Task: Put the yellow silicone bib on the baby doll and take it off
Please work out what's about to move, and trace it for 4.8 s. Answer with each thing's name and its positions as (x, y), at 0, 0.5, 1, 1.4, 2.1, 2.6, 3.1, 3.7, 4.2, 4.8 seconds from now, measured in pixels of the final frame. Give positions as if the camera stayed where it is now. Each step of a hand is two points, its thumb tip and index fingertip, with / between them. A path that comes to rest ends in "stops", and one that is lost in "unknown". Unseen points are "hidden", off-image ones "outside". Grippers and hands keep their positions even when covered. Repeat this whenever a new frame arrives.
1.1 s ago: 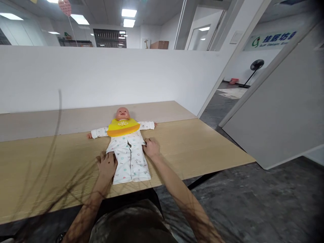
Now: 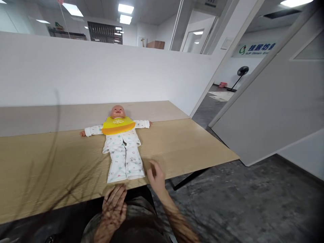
left hand: (119, 203)/(129, 188) (123, 195)/(125, 177) (129, 195)/(129, 179) (125, 195)/(127, 177) (126, 196)/(128, 180) (136, 172)/(139, 168) (132, 176)/(135, 174) (131, 174)/(134, 171) (131, 176)/(136, 174) (131, 177)/(132, 184)
right hand: (150, 168)/(147, 163) (138, 192)/(133, 178) (137, 189)/(133, 176) (136, 191)/(130, 177) (135, 192)/(131, 177) (133, 191)/(131, 179) (132, 191)/(131, 177) (133, 192)/(132, 178) (132, 192)/(131, 176) (141, 192)/(136, 186)

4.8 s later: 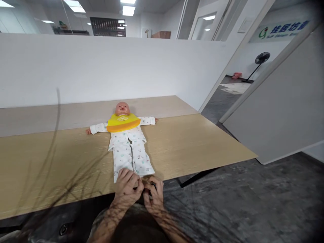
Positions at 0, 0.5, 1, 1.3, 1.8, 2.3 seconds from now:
left hand: (136, 176)/(138, 182) (103, 131)/(105, 132) (109, 129)/(109, 126) (106, 126)/(107, 126) unknown
right hand: (148, 190)/(142, 185) (144, 127)/(144, 125) (138, 120)/(137, 118) (140, 118)/(139, 118) unknown

